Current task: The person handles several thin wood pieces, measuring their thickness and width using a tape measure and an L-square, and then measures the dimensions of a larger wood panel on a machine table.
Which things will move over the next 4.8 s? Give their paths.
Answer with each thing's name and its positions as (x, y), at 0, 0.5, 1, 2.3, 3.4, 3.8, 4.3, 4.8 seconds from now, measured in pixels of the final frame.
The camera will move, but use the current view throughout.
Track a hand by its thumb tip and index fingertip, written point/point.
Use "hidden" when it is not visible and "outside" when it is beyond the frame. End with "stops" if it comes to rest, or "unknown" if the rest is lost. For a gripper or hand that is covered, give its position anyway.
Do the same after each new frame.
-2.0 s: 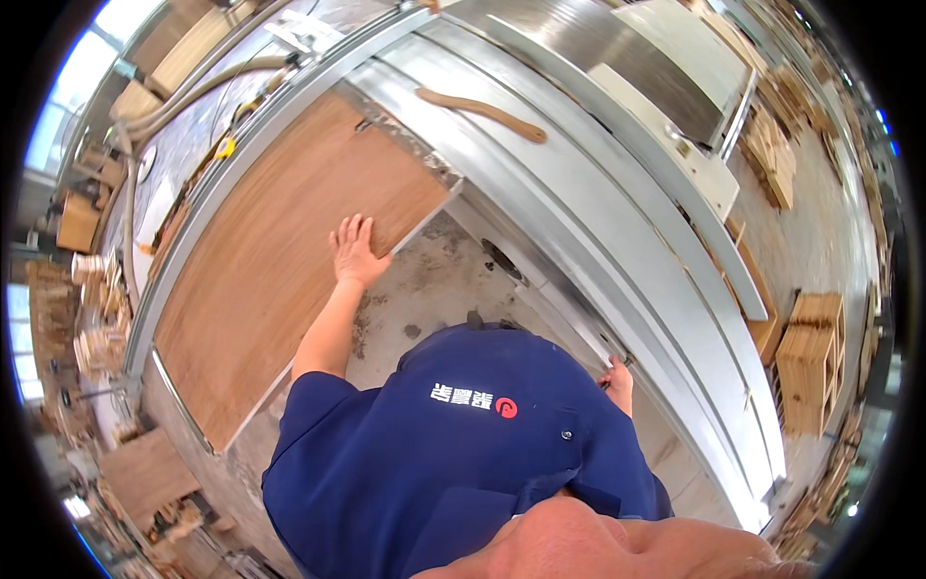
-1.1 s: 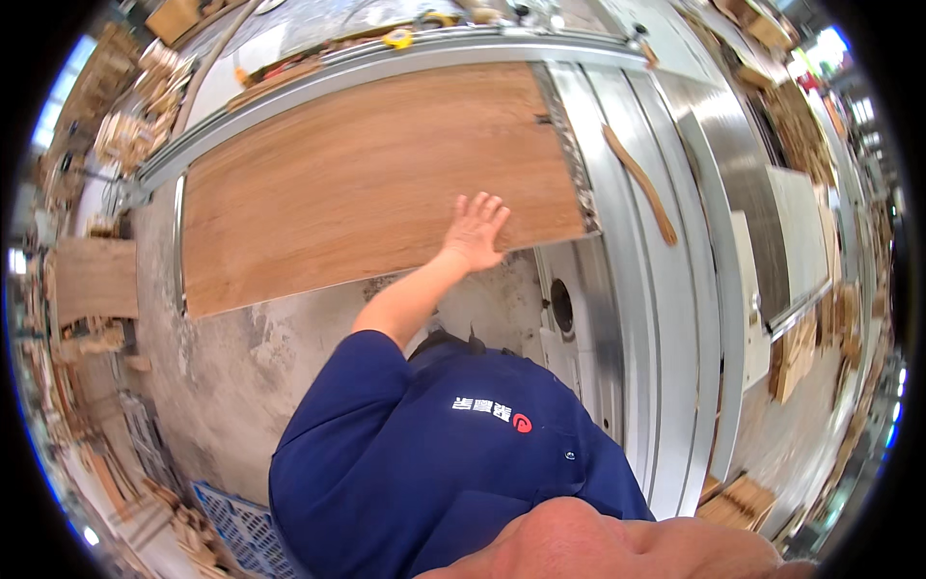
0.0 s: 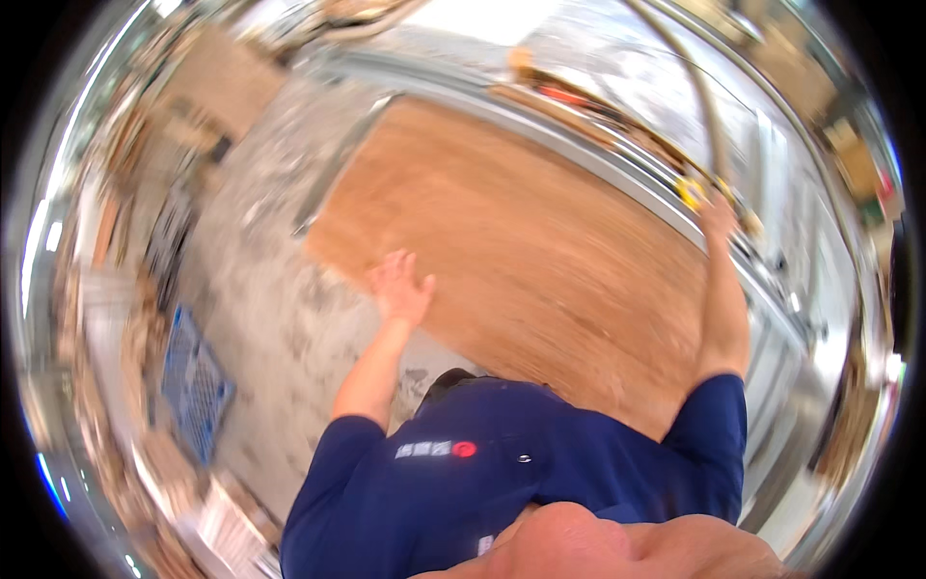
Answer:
grooved wood strip: (553, 113) (553, 113) (553, 113) (553, 113) (537, 125) (505, 218) (495, 231) (484, 228)
left hand: (428, 278)/(408, 255) (424, 287)/(401, 265) (457, 297)/(468, 268) (296, 297)/(277, 265) (459, 247)/(463, 246) (505, 229)/(512, 224) (493, 249)/(503, 238) (484, 241)/(494, 235)
right hand: (703, 196)/(714, 190) (732, 187)/(733, 190) (605, 266)/(600, 253) (713, 441)/(747, 426) (573, 168)/(587, 160) (509, 269)/(528, 262) (494, 289)/(517, 276) (541, 246)/(560, 222)

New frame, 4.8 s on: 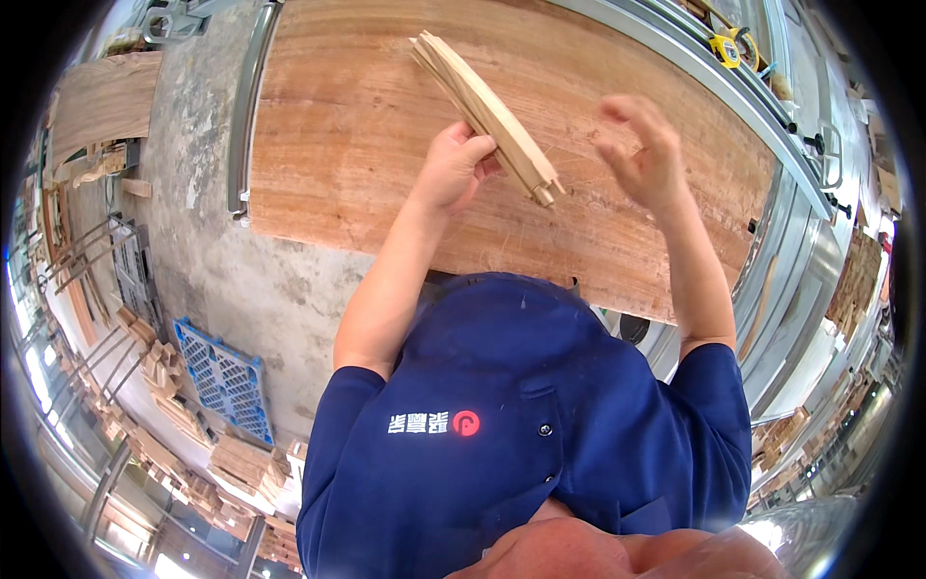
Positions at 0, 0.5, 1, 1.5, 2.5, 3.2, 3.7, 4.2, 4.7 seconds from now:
grooved wood strip: (489, 116) (474, 140) (467, 145) (466, 146) (461, 147) stops
yellow tape measure: (725, 51) (725, 51) (726, 38) (602, 142) (578, 173) (586, 135) (582, 130) stops
left hand: (495, 135)/(504, 122) (480, 170)/(487, 150) (475, 181)/(477, 153) (472, 186)/(461, 158) (443, 189)/(441, 179) (487, 200)/(452, 159) (488, 199)/(453, 157) (490, 200)/(453, 158) (489, 202)/(455, 149)
right hand: (589, 140)/(606, 101) (702, 48)/(728, 41) (715, 31)/(732, 34) (631, 120)/(590, 122) (571, 170)/(573, 164) (580, 128)/(585, 127) (577, 122)/(581, 121) stops

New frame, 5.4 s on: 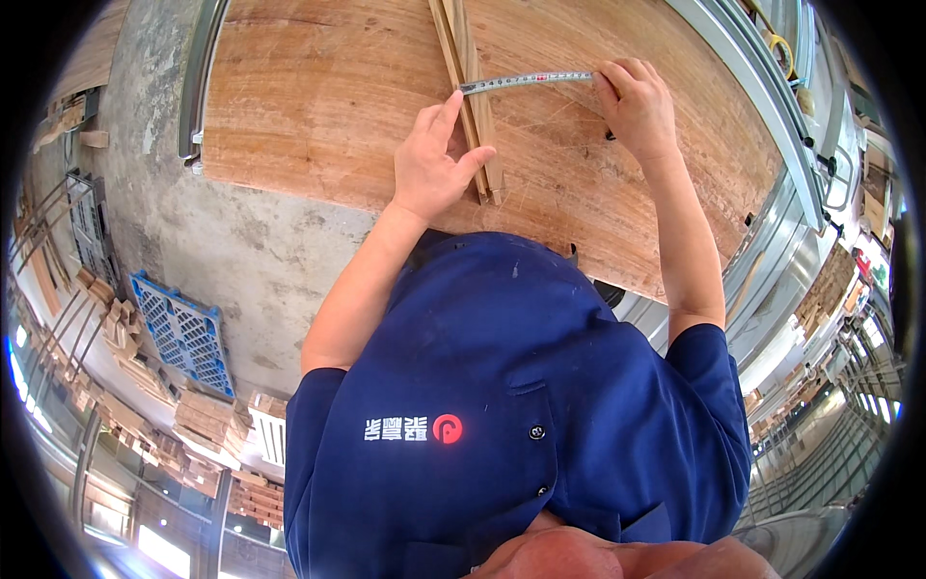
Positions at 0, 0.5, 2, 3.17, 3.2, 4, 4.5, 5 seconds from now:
yellow tape measure: (612, 84) (612, 86) (611, 86) (620, 86) (620, 86) (613, 104) (626, 111) (639, 137)
left hand: (489, 154)/(462, 94) (490, 154)/(462, 94) (490, 156)/(461, 91) (489, 154)/(449, 93) (489, 154)/(449, 93) (462, 117)/(441, 87) (429, 109)/(431, 89) (438, 111)/(430, 89)
right hand: (598, 74)/(601, 70) (598, 76)/(601, 72) (597, 77)/(600, 72) (607, 76)/(609, 71) (609, 76)/(610, 70) (604, 94)/(603, 90) (616, 97)/(615, 95) (627, 124)/(633, 120)

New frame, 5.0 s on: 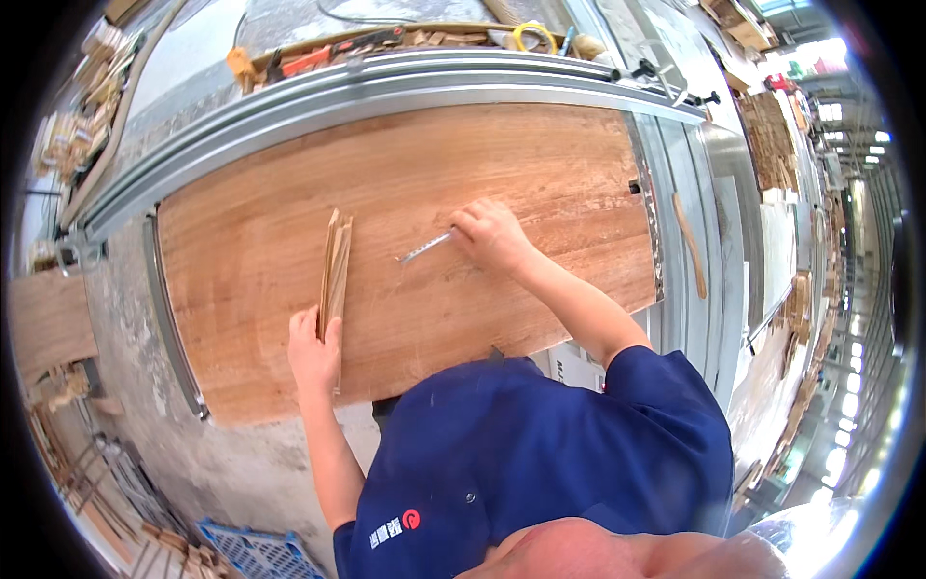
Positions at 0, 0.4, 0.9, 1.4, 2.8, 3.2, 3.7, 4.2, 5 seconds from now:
grooved wood strip: (333, 294) (332, 288) (336, 283) (335, 280) (354, 306) stops
yellow tape measure: (470, 232) (451, 210) stops
metal L-square: hidden hidden hidden outside (448, 237) (449, 237) (445, 233) (443, 238) (442, 242)
left hand: (332, 321)/(320, 308) (347, 324)/(319, 305) (348, 324)/(323, 306) (346, 321)/(320, 300) (374, 307)/(358, 290) stops
right hand: (456, 230)/(458, 223) (443, 113)/(447, 104) (425, 56)/(435, 50) (463, 51)/(459, 50) (410, 243)/(402, 242) (410, 245)/(401, 244) (408, 242)/(400, 241) (409, 244)/(401, 244) (409, 247)/(401, 249)

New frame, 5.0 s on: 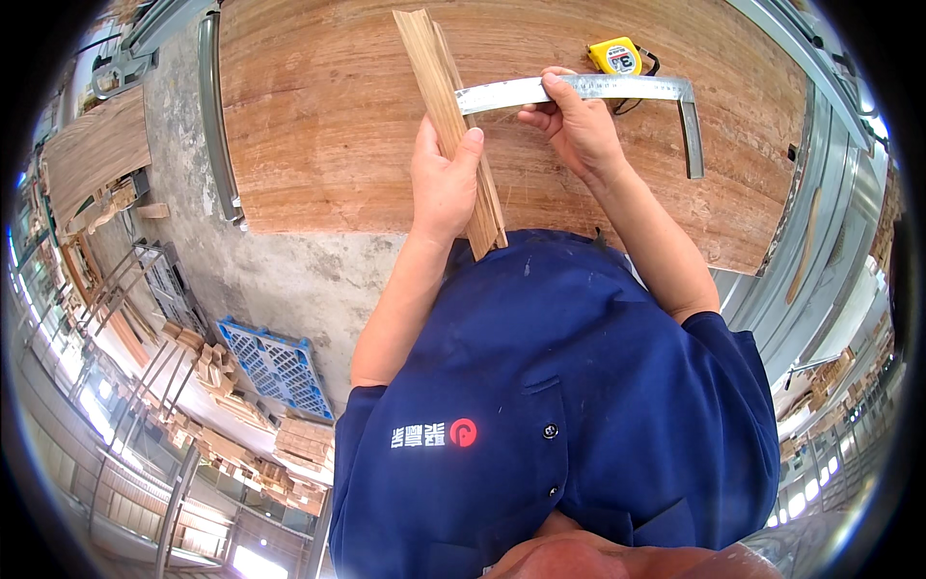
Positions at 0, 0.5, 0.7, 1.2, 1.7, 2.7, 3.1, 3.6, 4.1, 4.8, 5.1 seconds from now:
right hand: (551, 75)/(538, 74) (549, 78)/(537, 77) (550, 78)/(537, 76) (550, 77)/(538, 76) (553, 74)/(541, 72) (513, 93)/(506, 86) (507, 95)/(499, 90) stops

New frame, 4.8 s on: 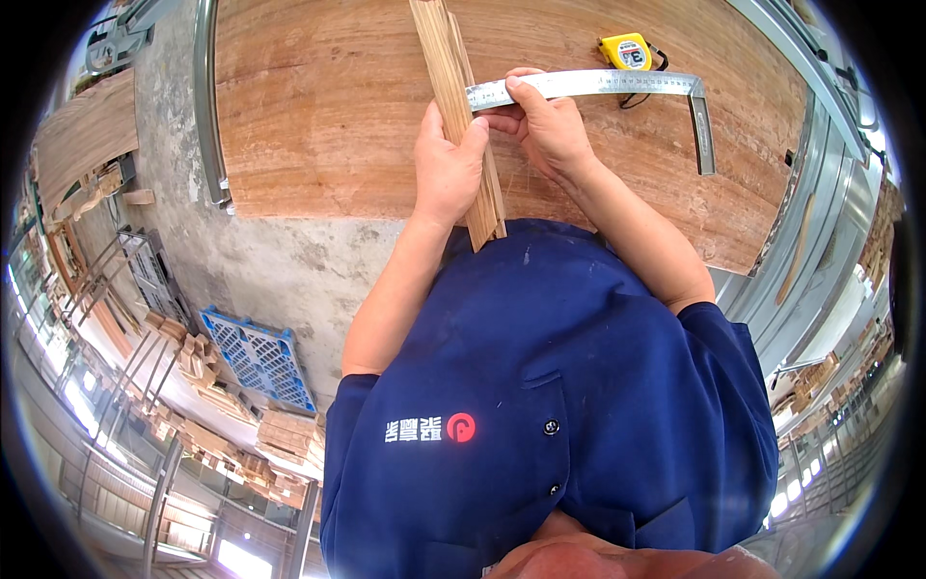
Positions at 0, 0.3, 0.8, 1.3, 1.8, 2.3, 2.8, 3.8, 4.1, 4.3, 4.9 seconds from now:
grooved wood strip: (459, 113) (459, 114) (461, 113) (461, 111) (458, 107) (457, 104) (457, 100) (415, 109) stops
metal L-square: (602, 81) (601, 82) (603, 83) (602, 81) (595, 77) (594, 74) (596, 69) outside outside outside hidden
left hand: (483, 120)/(471, 99) (484, 120)/(472, 99) (486, 118)/(475, 94) (484, 116)/(468, 94) (486, 114)/(464, 87) (480, 106)/(463, 88) (484, 107)/(461, 81) (404, 106)/(422, 115) (406, 103)/(426, 115) (403, 105)/(420, 115) (414, 107)/(426, 106)
right hand: (513, 80)/(504, 74) (513, 80)/(504, 74) (514, 81)/(504, 74) (514, 78)/(503, 72) (513, 72)/(502, 67) (510, 68)/(500, 63) (512, 65)/(501, 60) outside outside outside outside

